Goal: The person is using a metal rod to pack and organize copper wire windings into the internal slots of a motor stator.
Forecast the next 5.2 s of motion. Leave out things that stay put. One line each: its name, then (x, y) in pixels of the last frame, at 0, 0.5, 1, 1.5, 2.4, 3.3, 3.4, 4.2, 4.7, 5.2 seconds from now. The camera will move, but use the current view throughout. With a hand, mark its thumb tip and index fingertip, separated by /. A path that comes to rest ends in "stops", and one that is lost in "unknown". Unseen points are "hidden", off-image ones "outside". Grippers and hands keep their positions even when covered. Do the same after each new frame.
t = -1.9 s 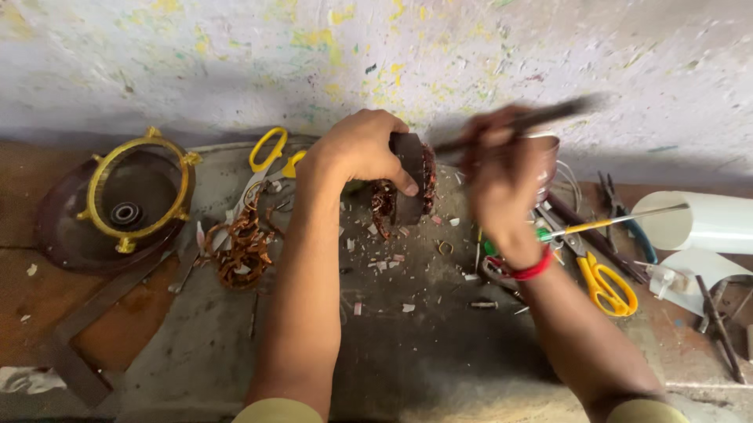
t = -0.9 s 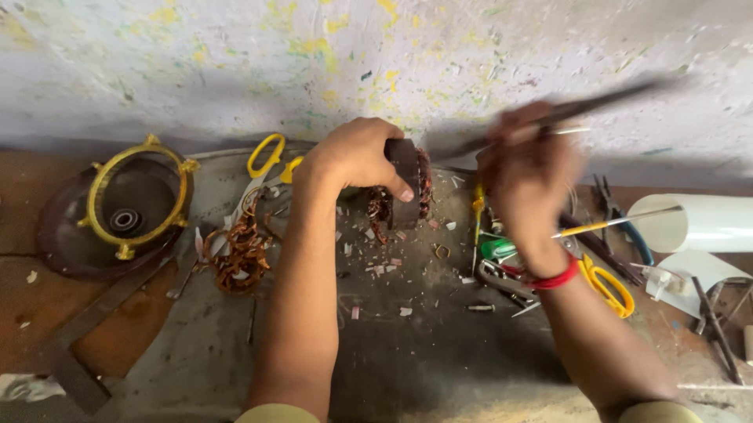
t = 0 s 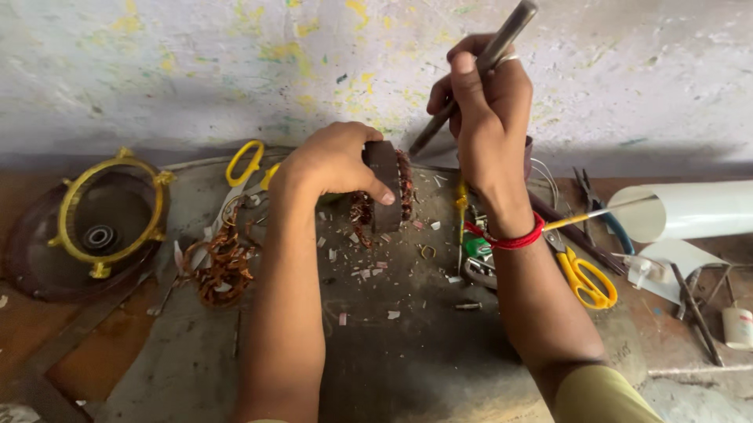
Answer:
dark metal rod: (473, 79) (444, 103) (452, 182) (379, 302) (408, 195) (453, 116) (505, 112) (453, 119) (466, 106) (518, 116)
right hand: (467, 49)/(453, 60) (432, 85)/(421, 102) (486, 84)/(470, 95) (427, 155)/(418, 168) (444, 191)/(415, 150) (450, 109)/(482, 58) (497, 110)/(551, 78) (443, 135)/(472, 76) (487, 96)/(528, 59) (513, 103)/(542, 73)

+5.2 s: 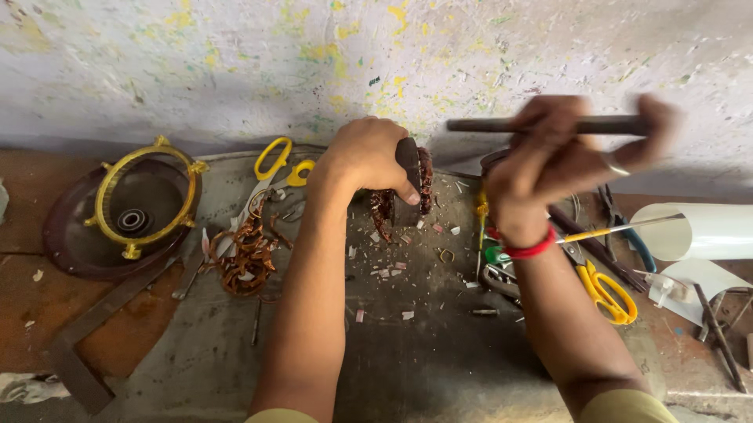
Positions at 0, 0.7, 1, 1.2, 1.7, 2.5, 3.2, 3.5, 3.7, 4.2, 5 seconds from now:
dark metal rod: (547, 125) (495, 116) (517, 97) (496, 111) (472, 144) (588, 122) (500, 106) (476, 115) (555, 109) (514, 98) (461, 122)
left hand: (408, 203)/(398, 164) (407, 204)/(398, 164) (408, 204)/(398, 162) (415, 203)/(400, 143) (420, 71)/(397, 96) (410, 205)/(406, 159) (411, 203)/(409, 157) (411, 201)/(407, 156) (410, 203)/(410, 152) (433, 188)/(398, 159) (388, 179)/(401, 141)
right hand: (541, 112)/(574, 83) (463, 115)/(502, 57) (505, 92)/(569, 41) (487, 105)/(526, 42) (463, 148)/(460, 81) (585, 99)/(681, 87) (519, 91)/(559, 50) (500, 95)/(529, 59) (538, 101)/(612, 59) (521, 82)/(573, 31) (468, 109)/(505, 64)

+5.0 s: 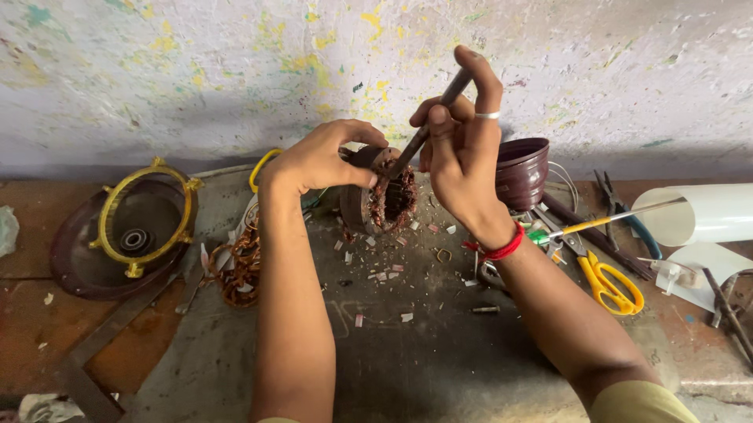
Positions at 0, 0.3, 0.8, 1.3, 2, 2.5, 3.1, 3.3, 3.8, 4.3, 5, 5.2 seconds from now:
motor stator with copper windings: (379, 190) (377, 194) (373, 205) (373, 200) (376, 202) (378, 203) (373, 198) stops
dark metal rod: (428, 123) (426, 123) (421, 141) (481, 126) (417, 121) (415, 125) (413, 142) (396, 137) (415, 124) (417, 125) (425, 126) (387, 145)
left hand: (371, 184)/(383, 147) (366, 182)/(373, 147) (361, 208)/(391, 159) (365, 197)/(385, 153) (366, 196)/(389, 155) (370, 202)/(389, 160) (365, 193)/(385, 147) (363, 195)/(381, 149) stops
right hand: (436, 110)/(466, 63) (419, 126)/(468, 57) (418, 143)/(473, 75) (433, 134)/(500, 73) (406, 128)/(455, 49) (406, 145)/(453, 44) (406, 145)/(461, 79) (381, 155)/(423, 72) (392, 161)/(441, 54) (392, 162)/(439, 76) (401, 147)/(440, 82) (390, 171)/(404, 84)

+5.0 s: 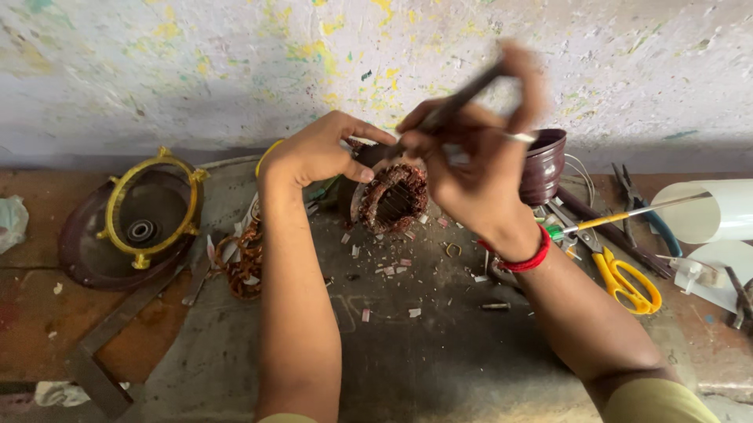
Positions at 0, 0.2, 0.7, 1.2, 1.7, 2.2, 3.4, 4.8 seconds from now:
dark metal rod: (441, 114) (400, 134) (431, 120) (411, 118) (413, 117) (412, 113) (484, 113) (411, 116)
right hand: (415, 136)/(460, 65) (402, 161)/(421, 68) (406, 144)/(451, 57) (401, 149)/(445, 53) (399, 154)/(454, 43) (401, 152)/(449, 48) (416, 134)/(425, 115) (396, 154)/(446, 44)

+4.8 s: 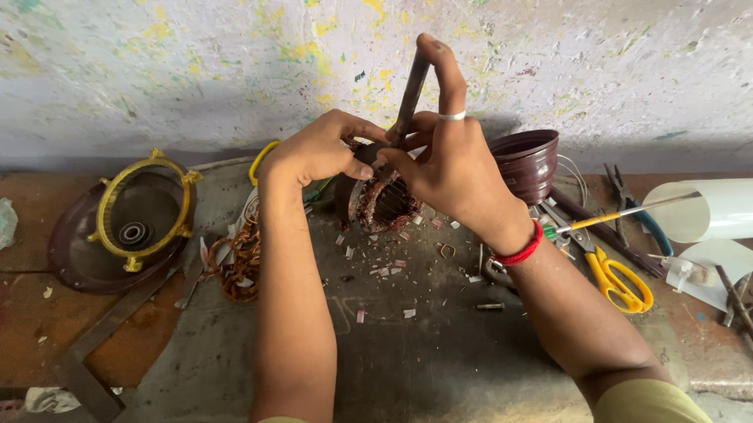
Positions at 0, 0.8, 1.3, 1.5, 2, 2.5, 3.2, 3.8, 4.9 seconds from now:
dark metal rod: (405, 114) (441, 107) (432, 129) (458, 113) (400, 114) (407, 114) (409, 107) (458, 115) (397, 128)
right hand: (390, 153)/(439, 42) (401, 137)/(459, 81) (409, 134)/(429, 86) (406, 138)/(471, 61) (394, 149)/(434, 59) (398, 144)/(443, 49) (396, 137)/(457, 44) (405, 143)/(451, 64) (391, 145)/(431, 73)

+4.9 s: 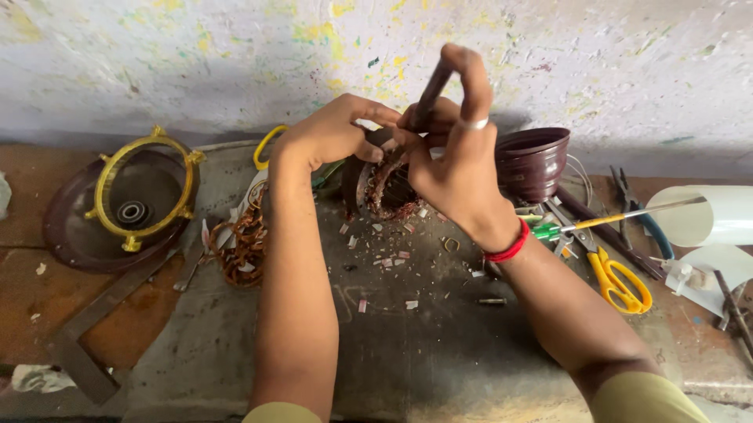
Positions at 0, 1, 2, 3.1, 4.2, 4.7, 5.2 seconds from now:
motor stator with copper windings: (385, 176) (404, 174) (436, 161) (386, 164) stops
dark metal rod: (418, 118) (531, 74) (554, 62) (424, 121) (444, 91) (534, 91) (455, 94)
left hand: (379, 163)/(403, 121) (401, 168)/(360, 90) (429, 177)/(419, 131) (393, 156)/(389, 114) stops
right hand: (408, 135)/(459, 61) (480, 90)/(671, 21) (509, 68)/(698, 21) (418, 120)/(463, 52) (439, 105)/(466, 62) (469, 91)/(463, 87) (462, 112)/(461, 99)

